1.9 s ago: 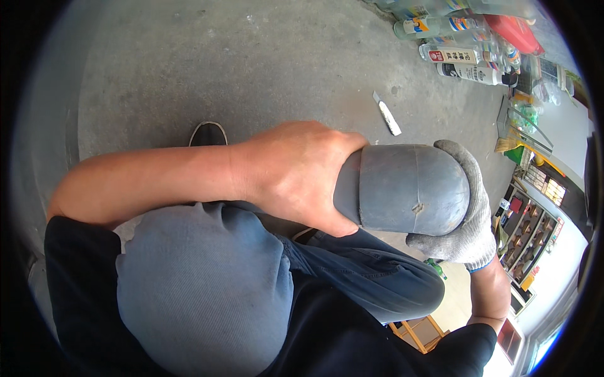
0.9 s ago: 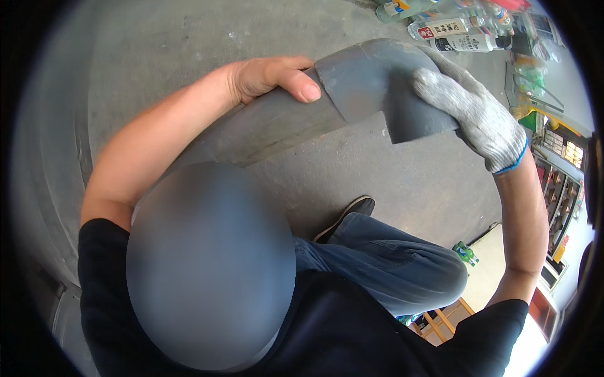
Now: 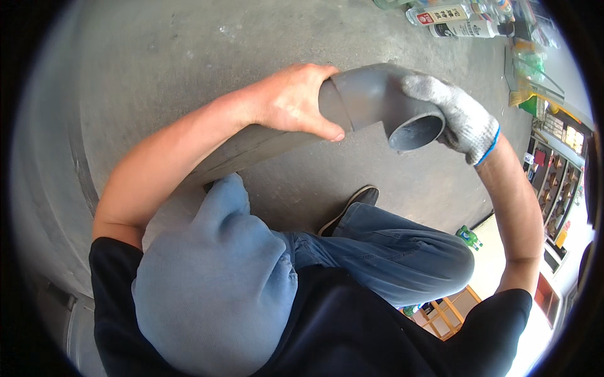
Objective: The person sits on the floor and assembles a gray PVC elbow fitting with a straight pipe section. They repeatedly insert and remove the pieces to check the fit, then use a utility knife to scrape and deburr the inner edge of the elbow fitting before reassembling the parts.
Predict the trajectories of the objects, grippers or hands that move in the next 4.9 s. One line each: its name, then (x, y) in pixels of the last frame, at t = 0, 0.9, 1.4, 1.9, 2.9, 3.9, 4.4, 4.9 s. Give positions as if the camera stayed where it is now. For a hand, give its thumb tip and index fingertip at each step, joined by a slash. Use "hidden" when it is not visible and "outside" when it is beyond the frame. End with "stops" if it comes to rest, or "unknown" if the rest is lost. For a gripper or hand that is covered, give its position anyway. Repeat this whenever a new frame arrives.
gray PVC elbow fitting: (385, 102) (397, 103) (408, 92) (398, 112) (303, 209) (316, 227) (319, 232) (321, 224)
blue utility knife: hidden hidden hidden (418, 119) (341, 203) (352, 221) (353, 235) (357, 250)
left hand: (333, 137)/(340, 90) (377, 132)/(406, 54) (396, 123)/(419, 51) (374, 141)/(424, 77) (289, 233)/(327, 178) (304, 248)/(342, 195) (308, 251)/(346, 201) (305, 241)/(350, 187)
right hand: (402, 81)/(387, 83) (420, 86)/(376, 86) (372, 96)/(376, 81) (428, 106)/(412, 88) (334, 206)/(321, 200) (341, 217)/(336, 209) (338, 228)/(335, 226) (337, 239)/(336, 248)

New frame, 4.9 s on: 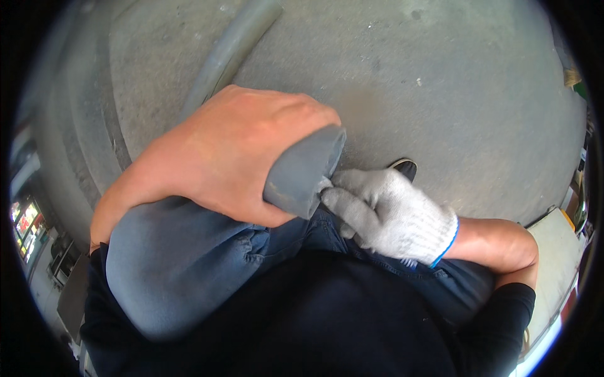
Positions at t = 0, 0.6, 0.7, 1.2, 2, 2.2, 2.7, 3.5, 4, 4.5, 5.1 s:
gray PVC elbow fitting: (300, 174) (295, 167) (294, 169) (301, 164) (292, 187) (293, 189) (294, 175) (286, 184) (284, 152) (260, 182) (271, 181)
blue utility knife: (366, 221) (359, 181) (361, 195) (368, 162) (361, 219) (359, 222) (362, 191) (358, 233) (369, 199) (346, 213) (339, 179)
left hand: (286, 197)/(337, 125) (282, 191)/(327, 118) (282, 193)/(327, 120) (285, 190)/(334, 118) (279, 208)/(327, 139) (280, 208)/(328, 139) (278, 200)/(330, 127) (274, 206)/(326, 133) (279, 175)/(321, 87) (225, 228)/(300, 160) (258, 219)/(305, 148)
right hand: (330, 200)/(334, 215) (339, 174)/(341, 176) (334, 183)/(336, 188) (349, 158)/(353, 145) (326, 195)/(332, 202) (324, 195)/(333, 213) (338, 185)/(344, 195) (311, 199)/(321, 227) (329, 153)/(329, 181) (301, 185)/(303, 204) (316, 173)/(319, 164)

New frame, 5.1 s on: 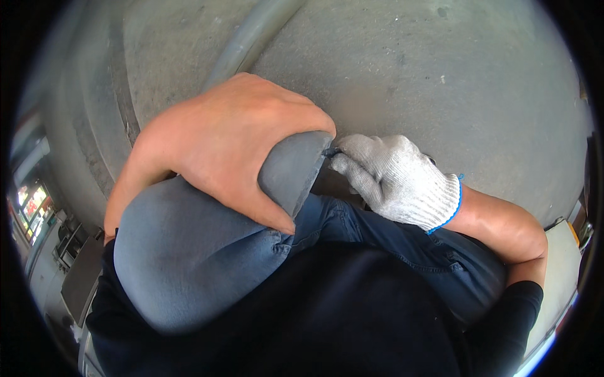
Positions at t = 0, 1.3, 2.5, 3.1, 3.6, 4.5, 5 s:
gray PVC elbow fitting: (292, 172) (291, 184) (290, 182) (292, 181) (309, 111) (310, 139) (338, 162)
blue utility knife: (363, 174) (358, 227) (357, 197) (363, 241) (421, 165) (406, 103) (413, 132)
left hand: (275, 212)/(332, 140) (280, 218)/(329, 148) (276, 219)/(332, 145) (281, 217)/(338, 141) (292, 125)/(340, 78) (340, 55)/(361, 118) (328, 170)/(384, 141)
right hand: (340, 166)/(343, 157) (316, 202)/(324, 217) (324, 183)/(332, 184) (314, 213)/(317, 233) (397, 113)/(380, 119) (397, 101)/(397, 90) (413, 129)/(402, 112)

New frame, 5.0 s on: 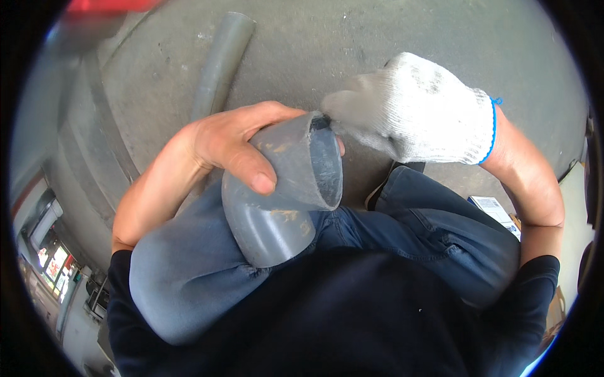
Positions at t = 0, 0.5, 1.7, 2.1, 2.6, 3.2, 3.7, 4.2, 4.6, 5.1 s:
gray PVC elbow fitting: (278, 187) (275, 199) (275, 193) (274, 199) (273, 204) (272, 220) (269, 228) (258, 223) (256, 224) (255, 195)
blue utility knife: (363, 128) (361, 154) (363, 158) (365, 172) (366, 184) (370, 196) (373, 206) (365, 220) (361, 203) (407, 137)
left hand: (255, 201)/(336, 147) (268, 219)/(320, 161) (251, 232)/(325, 144) (256, 246)/(326, 154) (252, 262)/(331, 154) (246, 280)/(337, 163) (244, 293)/(331, 170) (237, 295)/(320, 162) (232, 292)/(317, 159) (222, 198)/(313, 131)
right hand: (363, 126)/(343, 111) (348, 154)/(345, 144) (351, 161)/(356, 153) (353, 175)/(349, 170) (358, 188)/(352, 187) (349, 203)/(345, 199) (357, 211)/(357, 208) (349, 225)/(364, 230) (342, 207)/(356, 208) (373, 124)/(378, 131)

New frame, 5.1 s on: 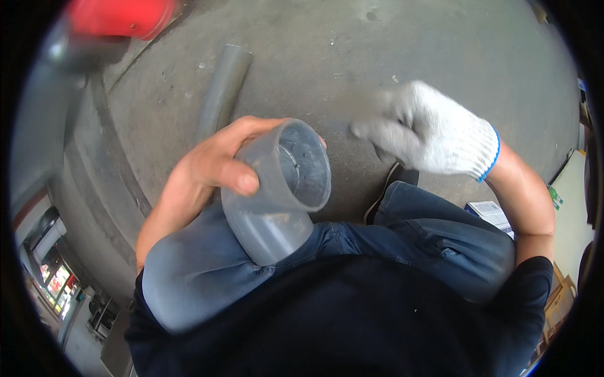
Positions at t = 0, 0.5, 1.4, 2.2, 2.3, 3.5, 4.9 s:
gray PVC elbow fitting: (272, 191) (263, 176) (267, 203) outside outside outside (166, 5)
blue utility knife: (389, 137) (351, 131) (367, 193) (391, 113) (388, 109) (300, 138) (301, 143)
left hand: (249, 189)/(315, 141) (259, 128)/(311, 128) (284, 209)/(322, 147) outside outside (75, 38)/outside (51, 53)/outside
right hand: (361, 129)/(367, 135) (333, 128)/(336, 130) (347, 182)/(360, 194) (339, 34)/(336, 57) (329, 29)/(326, 54) (238, 67)/(251, 91) (231, 62)/(247, 100)

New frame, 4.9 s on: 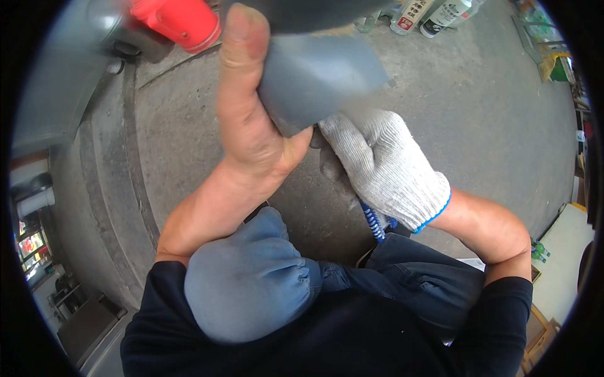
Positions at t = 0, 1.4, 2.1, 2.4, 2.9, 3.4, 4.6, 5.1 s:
gray PVC elbow fitting: (311, 57) (303, 43) (282, 24) (287, 33) (306, 52) (312, 46) (314, 53) (312, 60)
blue utility knife: (357, 190) (353, 186) (385, 124) (377, 123) (366, 145) (363, 168) (368, 167) (379, 151)
left hand: (189, 17)/outside (226, 16)/(307, 1) (229, 0)/outside (209, 7)/outside (253, 11)/(290, 8) (244, 13)/(281, 6) (263, 12)/(296, 8) (272, 16)/(321, 13)
right hand: (324, 117)/(319, 147) (314, 108)/(310, 146) (362, 75)/(357, 84) (361, 94)/(346, 72) (337, 95)/(339, 94) (327, 100)/(324, 129) (331, 101)/(329, 123) (349, 108)/(342, 96)

